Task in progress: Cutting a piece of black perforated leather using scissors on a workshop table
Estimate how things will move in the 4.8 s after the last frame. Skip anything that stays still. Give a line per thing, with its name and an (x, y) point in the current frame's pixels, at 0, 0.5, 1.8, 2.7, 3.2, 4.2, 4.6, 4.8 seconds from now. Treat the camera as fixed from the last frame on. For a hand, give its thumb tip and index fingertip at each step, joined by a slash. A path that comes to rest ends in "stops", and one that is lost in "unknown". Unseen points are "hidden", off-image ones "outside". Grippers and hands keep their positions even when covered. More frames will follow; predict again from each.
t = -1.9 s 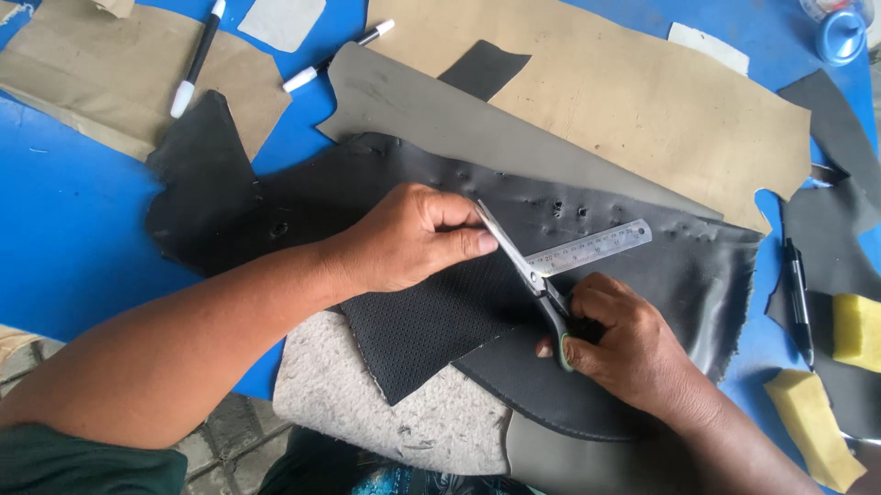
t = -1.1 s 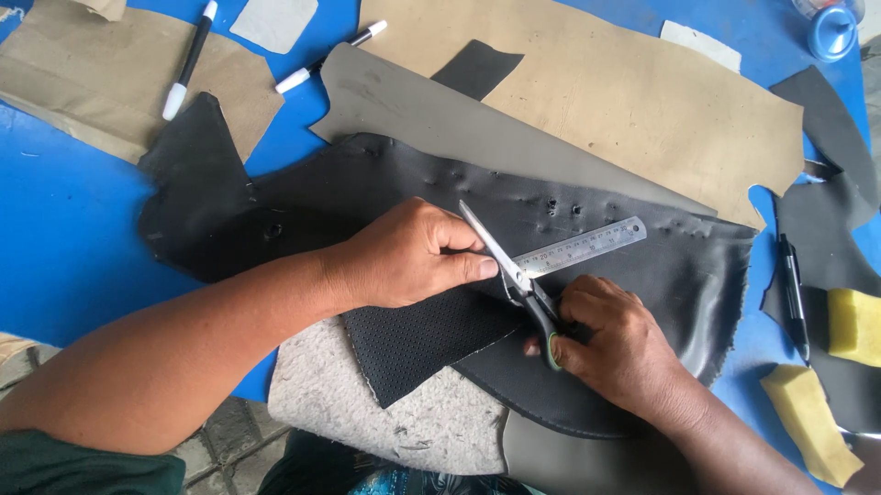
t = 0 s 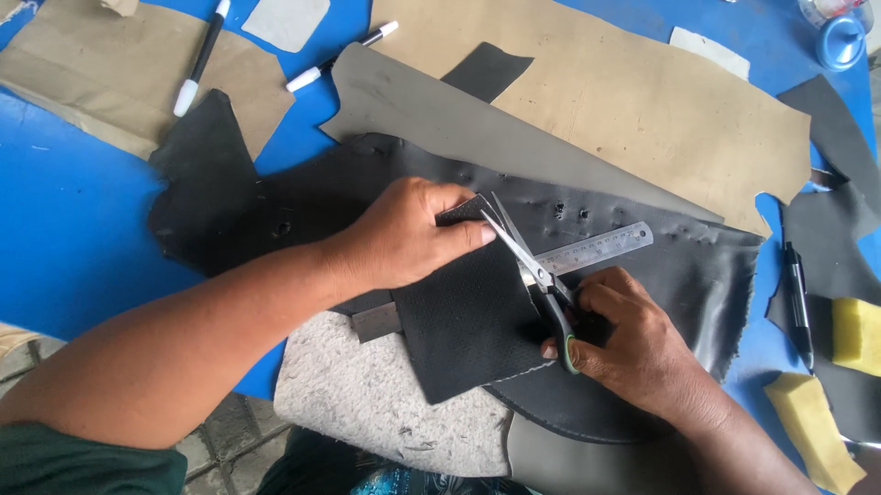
scissors with black and green handles: (545, 282) (544, 281) (538, 283) (561, 269) (564, 267) (545, 285) stops
black perforated leather piece: (465, 305) (476, 302) (470, 329) (447, 280) (418, 292) (450, 300) (446, 310) (439, 321)
left hand: (490, 234)/(497, 226) (494, 232)/(500, 228) (492, 302)/(521, 277) (462, 229)/(460, 222) (462, 255)/(434, 243) (488, 251)/(491, 252) (490, 270)/(475, 273) (476, 300)/(454, 286)
right hand: (548, 353)/(583, 328) (544, 353)/(582, 330) (543, 343)/(584, 340) (563, 327)/(590, 316) (560, 336)/(582, 309) (548, 352)/(586, 338) (548, 349)/(574, 332) (560, 341)/(576, 340)

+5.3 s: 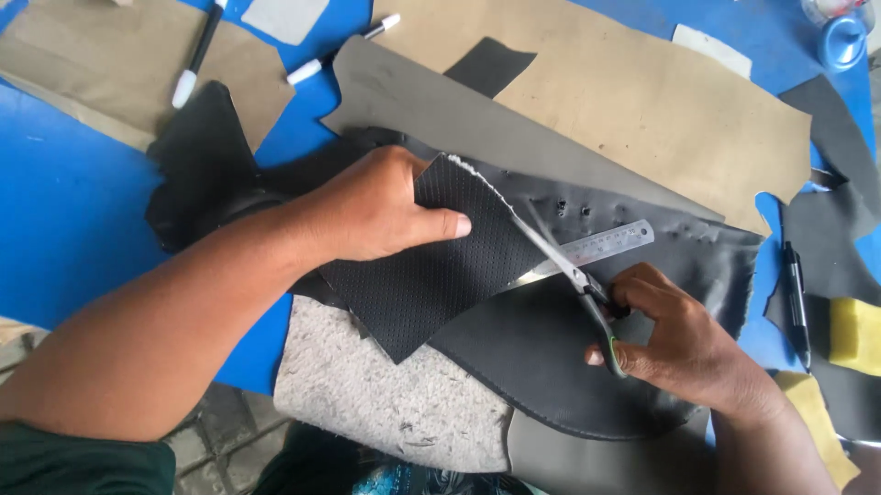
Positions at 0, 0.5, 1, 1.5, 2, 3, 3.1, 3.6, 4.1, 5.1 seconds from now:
scissors with black and green handles: (578, 279) (570, 280) (556, 280) (546, 281) (540, 285) (600, 242) (595, 242) (556, 255) (570, 269) (592, 272)
black perforated leather piece: (429, 261) (431, 259) (433, 271) (443, 290) (441, 305) (465, 201) (459, 220) (444, 247) (443, 279) (437, 262)
left hand: (464, 224)/(462, 222) (458, 222)/(450, 224) (462, 232)/(468, 227) (473, 262)/(474, 255) (475, 279)/(476, 268) (460, 162)/(455, 139) (435, 181)/(446, 125) (450, 213)/(490, 214) (459, 227)/(491, 201) (464, 217)/(489, 190)
right hand: (590, 357)/(615, 323) (585, 354)/(619, 328) (577, 346)/(603, 336) (559, 350)/(609, 333) (553, 356)/(589, 331) (580, 302)/(599, 299) (577, 304)/(607, 301) (570, 315)/(588, 305) (572, 347)/(573, 318) (604, 348)/(636, 325)

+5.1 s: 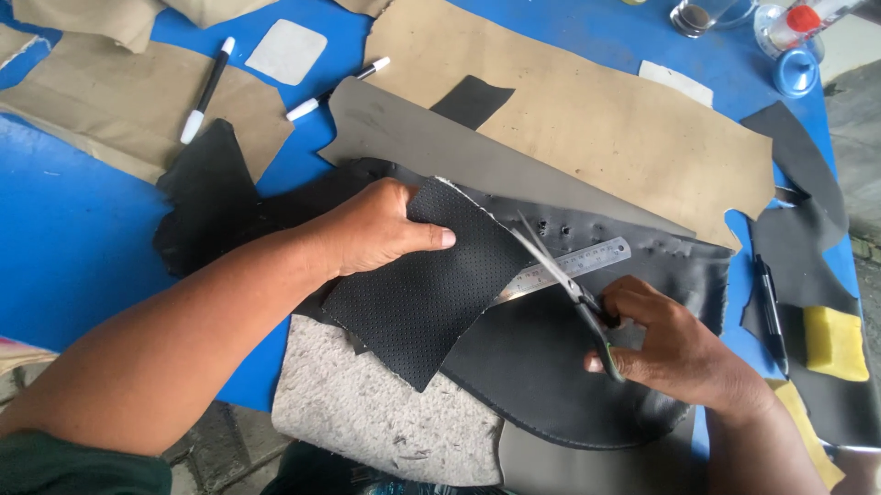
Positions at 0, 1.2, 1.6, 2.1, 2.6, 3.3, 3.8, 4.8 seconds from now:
scissors with black and green handles: (573, 290) (565, 291) (548, 295) (542, 294) (532, 299) (523, 297) (557, 269) (546, 274)
black perforated leather piece: (427, 282) (426, 287) (423, 303) (430, 313) (424, 322) (424, 337) (453, 282) (476, 277)
left hand: (451, 240)/(473, 215) (451, 246)/(472, 226) (454, 262)/(463, 256) (461, 273)/(476, 251) (462, 280)/(475, 264) (465, 293)/(482, 278) (459, 218)/(461, 205) (450, 241)/(471, 214)
right hand: (587, 363)/(616, 340) (585, 358)/(619, 341) (573, 360)/(606, 338) (580, 353)/(592, 341) (565, 366)/(581, 345) (539, 361)/(570, 342) (556, 323)/(584, 322) (551, 339)/(581, 324)

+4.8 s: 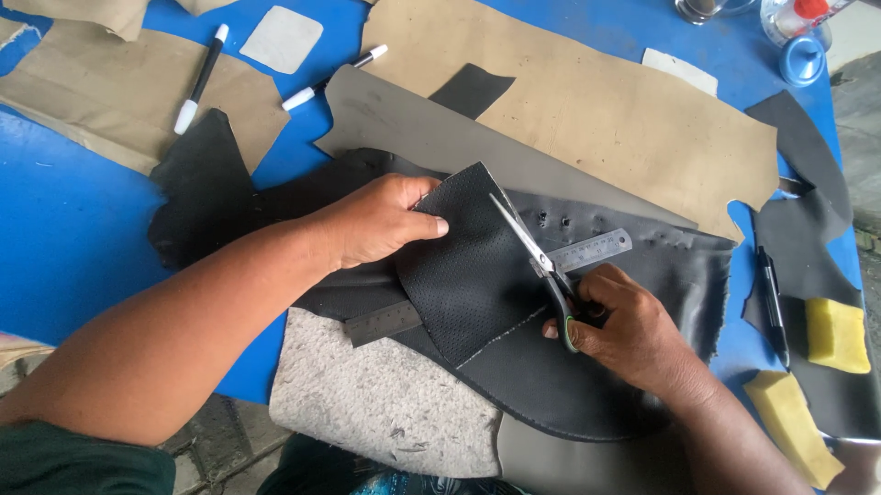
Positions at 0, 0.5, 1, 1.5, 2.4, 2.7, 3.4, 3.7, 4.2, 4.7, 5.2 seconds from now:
scissors with black and green handles: (545, 265) (542, 262) (537, 266) (531, 268) (546, 261) (542, 277) (546, 280) (545, 281) (538, 279) (532, 280) (521, 280)
black perforated leather piece: (475, 268) (470, 269) (467, 277) (468, 287) (437, 313) (409, 269) (418, 258) (418, 257) (429, 274) (430, 286) (424, 294)
left hand: (449, 232)/(469, 204) (457, 234)/(473, 207) (464, 236)/(470, 212) (469, 241)/(477, 219) (469, 296)/(502, 236) (450, 215)/(459, 203) (450, 195)/(462, 185) (455, 193)/(465, 182) (468, 212)/(478, 197) (476, 216)/(486, 211) (474, 231)/(479, 226)
right hand: (551, 330)/(581, 315) (549, 315)/(576, 317) (542, 327)/(573, 319) (536, 326)/(568, 319) (542, 319)/(571, 315) (541, 345)/(575, 318) (556, 349)/(585, 328) (559, 343)/(587, 334) (548, 340)/(579, 333) (538, 341)/(575, 333) (533, 344)/(563, 327)

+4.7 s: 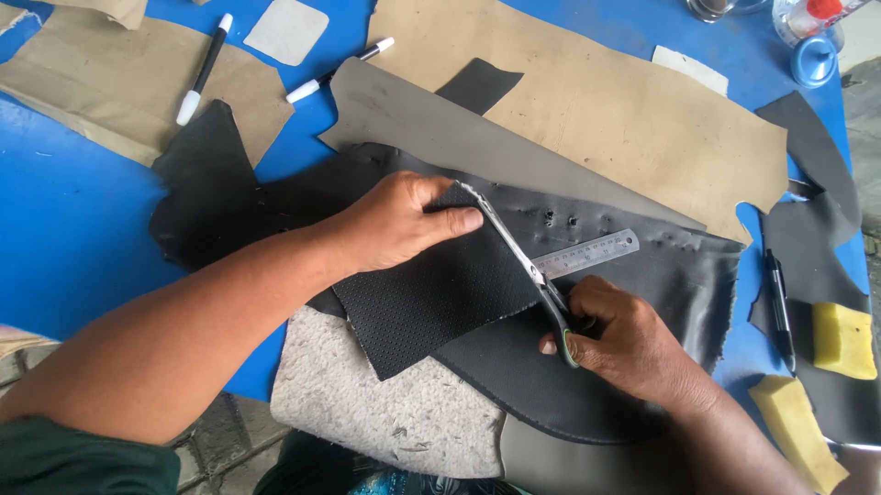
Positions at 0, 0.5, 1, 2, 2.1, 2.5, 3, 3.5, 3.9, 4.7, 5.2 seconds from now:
scissors with black and green handles: (537, 278) (526, 278) (523, 276) (555, 265) (553, 266) (552, 269) (535, 273) (534, 266) (536, 268) (527, 274) (524, 273)
black perforated leather piece: (435, 283) (428, 291) (429, 299) (413, 289) (395, 292) (389, 304) (464, 274) (466, 275) (469, 280) (462, 297) (458, 305)
left hand: (482, 212)/(493, 207) (481, 227)/(485, 223) (492, 248)/(483, 250) (456, 211)/(471, 201) (428, 201)/(437, 202) (449, 242)/(451, 234) (465, 198)/(445, 207) (473, 201)/(481, 202) (476, 207)/(484, 207) (494, 224)/(499, 232) (490, 246)/(492, 256)
right hand: (542, 340)/(580, 333) (537, 343)/(568, 327) (532, 338)/(563, 327) (546, 330)/(565, 321) (548, 333)/(566, 324) (547, 335)/(568, 325) (540, 343)/(573, 321) (538, 325)/(567, 313) (539, 324)/(569, 317) (526, 334)/(561, 318) (528, 328)/(560, 321)

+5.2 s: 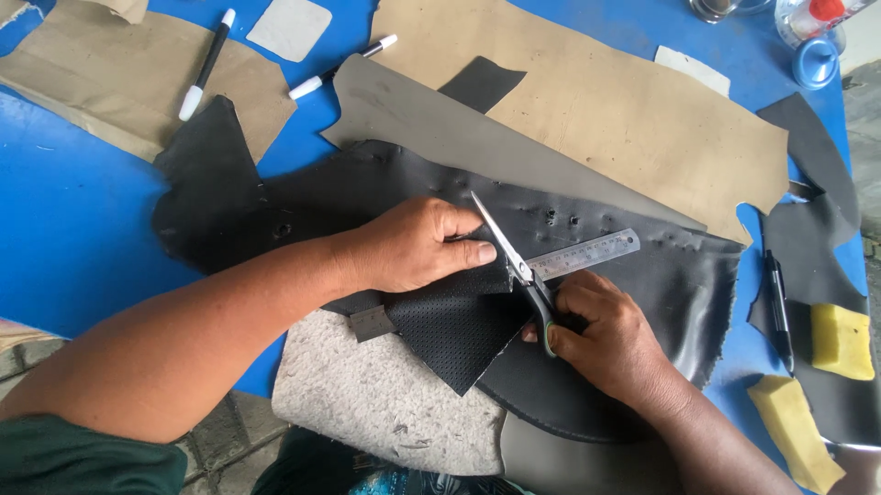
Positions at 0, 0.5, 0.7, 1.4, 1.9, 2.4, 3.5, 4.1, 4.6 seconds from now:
scissors with black and green handles: (524, 274) (549, 260) (550, 261) (557, 268) (560, 273) (566, 273) (545, 273) stops
black perforated leather piece: (458, 305) (458, 301) (438, 294) (427, 277) (433, 246) (440, 246) (447, 268) (449, 277) (450, 280)
left hand: (491, 247)/(493, 257) (466, 231)/(476, 220) (434, 206)/(447, 167) (460, 227)/(456, 221) (467, 186)/(470, 180) (467, 184)/(473, 176) (481, 210)/(489, 191) (486, 224)/(495, 206) (488, 226)/(493, 210)
right hand: (527, 328)/(560, 322) (533, 322)/(558, 310) (534, 319)/(560, 309) (558, 330)/(585, 311) (570, 344)/(597, 322) (572, 337)/(596, 334) (546, 340)/(578, 330) (544, 343)/(578, 331) (538, 335)/(573, 332)

